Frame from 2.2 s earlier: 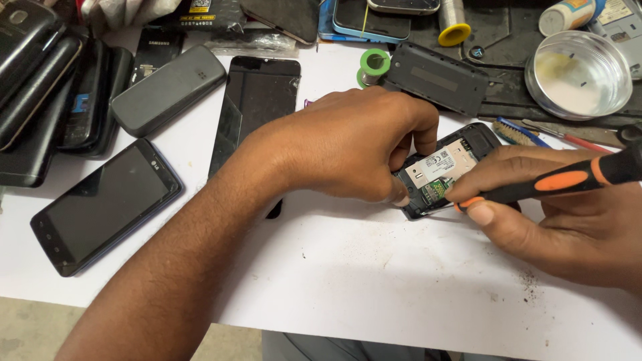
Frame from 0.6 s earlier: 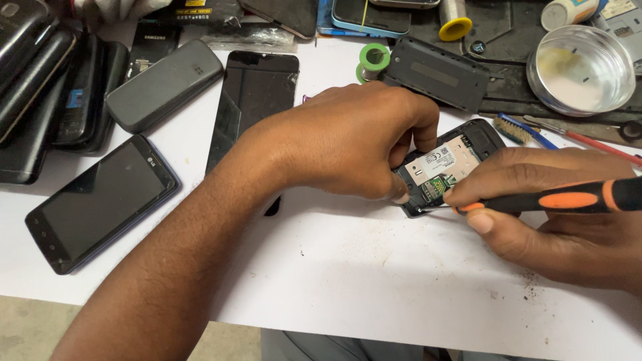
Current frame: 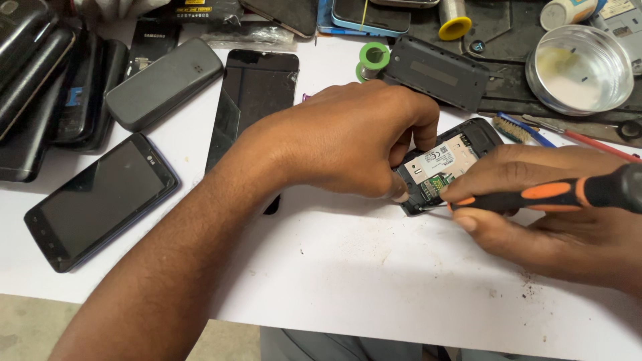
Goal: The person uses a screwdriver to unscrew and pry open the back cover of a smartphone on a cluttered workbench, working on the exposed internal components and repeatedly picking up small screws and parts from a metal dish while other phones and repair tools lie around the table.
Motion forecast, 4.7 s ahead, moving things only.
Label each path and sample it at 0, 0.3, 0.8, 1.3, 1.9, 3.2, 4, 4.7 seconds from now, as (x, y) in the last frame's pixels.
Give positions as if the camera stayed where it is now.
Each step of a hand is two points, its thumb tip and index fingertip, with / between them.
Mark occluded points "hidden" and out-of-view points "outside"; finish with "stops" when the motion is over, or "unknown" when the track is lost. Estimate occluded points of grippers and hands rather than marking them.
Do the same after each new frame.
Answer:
black and orange screwdriver: (542, 193) (533, 195) (527, 144) (521, 146) (477, 170) (444, 180) (454, 185) hidden
opened black phone with exposed internals: (448, 164) (448, 165) (465, 168) (485, 173) (478, 168) (452, 171) (440, 182) (432, 184)
left hand: (390, 201)/(415, 151) (391, 193)/(417, 155) (422, 183)/(430, 168) (454, 199)/(441, 186) (428, 162)/(430, 139) (422, 163)/(427, 146) (425, 165)/(410, 158) (429, 164)/(410, 150)
right hand: (464, 222)/(455, 204) (444, 220)/(471, 208) (446, 177)/(498, 197) (508, 180)/(523, 130) (509, 168)/(558, 157) (493, 182)/(537, 157) (492, 187)/(519, 171) (515, 188)/(521, 183)

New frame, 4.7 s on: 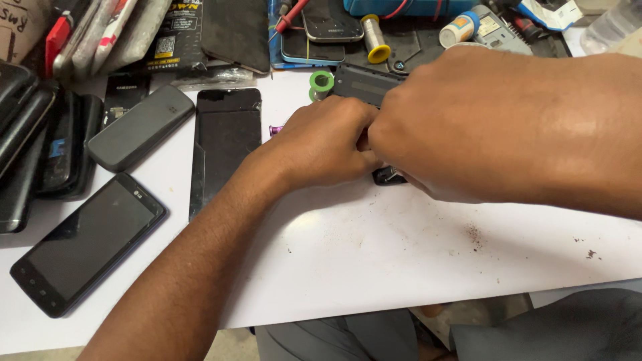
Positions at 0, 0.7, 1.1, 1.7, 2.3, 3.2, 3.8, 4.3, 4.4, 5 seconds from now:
black and orange screwdriver: hidden hidden hidden hidden hidden hidden (547, 22) (503, 63) (500, 65) (520, 53)
opened black phone with exposed internals: (389, 175) (385, 177) (386, 177) (386, 177) (383, 178) (388, 174) (416, 159) stops
left hand: (384, 159)/(366, 152) (375, 161)/(367, 152) (377, 161)/(372, 149) (372, 160)/(371, 148) (368, 162)/(371, 147) (377, 164)/(366, 148) (376, 166)/(372, 144) stops
right hand: (446, 161)/(450, 158) (430, 164)/(428, 158) (454, 162)/(459, 157) (460, 160)/(470, 157) (436, 163)/(434, 166) (448, 158)/(454, 153) (509, 53)/(512, 41) (486, 81)/(497, 72) (485, 84)/(493, 71) (501, 66)/(506, 75)

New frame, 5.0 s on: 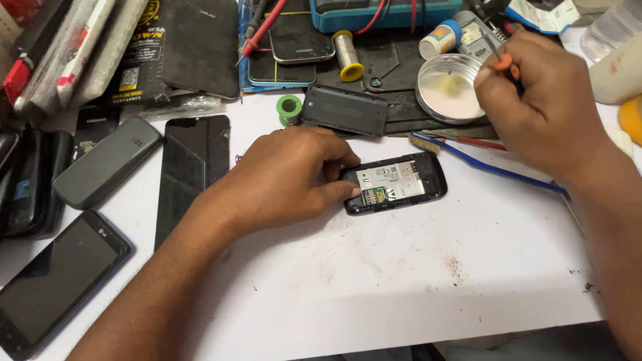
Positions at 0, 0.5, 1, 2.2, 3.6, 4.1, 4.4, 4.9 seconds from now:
black and orange screwdriver: (505, 64) (468, 148) (460, 175) (451, 173) (477, 140) (486, 142) (502, 152) (487, 168)
opened black phone with exposed internals: (393, 183) (392, 180) (375, 183) (376, 184) (381, 190) stops
left hand: (350, 196)/(348, 167) (359, 222)/(370, 140) (330, 219)/(339, 169) (332, 221)/(341, 169) (404, 156)/(398, 157) (402, 156)/(403, 159) (400, 149)/(402, 151) (402, 162)/(398, 164)
right hand: (484, 79)/(491, 88) (445, 169)/(443, 162) (443, 201)/(429, 192) (437, 199)/(424, 190) (425, 154)/(418, 152) (422, 152)/(422, 145) (428, 152)/(426, 138) (420, 158)/(421, 149)

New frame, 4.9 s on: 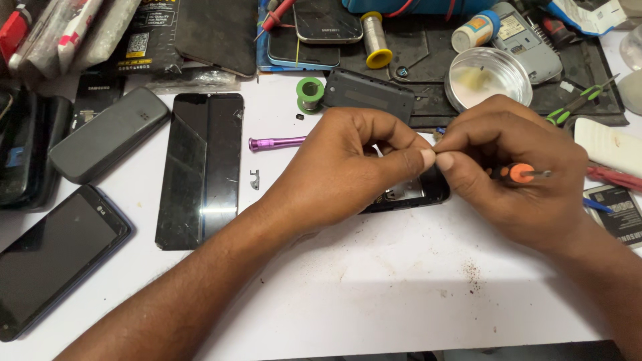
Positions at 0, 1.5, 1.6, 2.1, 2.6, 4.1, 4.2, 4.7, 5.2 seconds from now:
black and orange screwdriver: (519, 173) (463, 186) (462, 186) (470, 178) (471, 195) (492, 88) (491, 88) (567, 85) (518, 120)
opened black phone with exposed internals: (405, 190) (383, 163) (383, 163) (384, 162) (384, 162) (383, 169) stops
left hand: (428, 160)/(420, 162) (377, 193)/(361, 145) (377, 193)/(361, 145) (375, 195)/(357, 145) (375, 195)/(357, 147) (377, 197)/(360, 148) (385, 199)/(363, 149) (388, 194)/(370, 152) (386, 195)/(370, 152)
right hand: (445, 157)/(448, 148) (441, 187)/(423, 176) (438, 187)/(423, 176) (438, 180)/(421, 170) (446, 196)/(423, 182) (486, 113)/(485, 81) (484, 115)/(481, 69) (520, 121)/(541, 59) (485, 144)/(470, 138)

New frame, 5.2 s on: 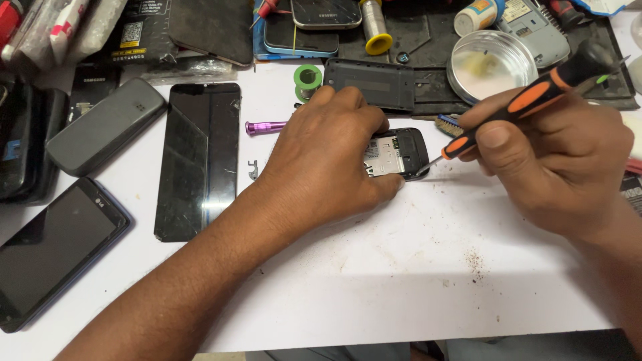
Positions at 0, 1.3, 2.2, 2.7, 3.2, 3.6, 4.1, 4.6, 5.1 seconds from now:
black and orange screwdriver: (524, 102) (505, 140) (485, 146) (458, 145) hidden hidden hidden hidden hidden
left hand: (388, 184)/(370, 140) (391, 185)/(372, 140) (412, 180)/(420, 138) (375, 179)/(378, 132) (374, 182)/(381, 134) (374, 180)/(380, 136) (374, 178)/(378, 135) (379, 176)/(376, 137) (381, 180)/(371, 142)
right hand: (489, 128)/(474, 123) (446, 164)/(470, 149) (460, 173)/(476, 138) (462, 160)/(482, 130) (474, 155)/(488, 148) (481, 149)/(486, 150) (483, 153)/(486, 149) (466, 160)/(522, 143) (484, 149)/(484, 146)

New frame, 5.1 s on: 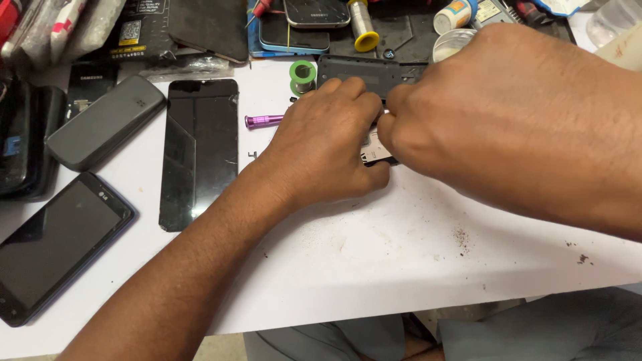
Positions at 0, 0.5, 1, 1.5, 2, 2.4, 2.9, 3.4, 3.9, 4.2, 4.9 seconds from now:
right hand: (465, 132)/(465, 129) (469, 118)/(472, 114) (465, 134)/(476, 125) (460, 126)/(456, 115) (462, 145)/(468, 139) (473, 141)/(469, 133) (461, 139)/(464, 133) (460, 139)/(458, 131) (451, 134)/(451, 126) (456, 141)/(449, 128) (452, 142)/(446, 129)

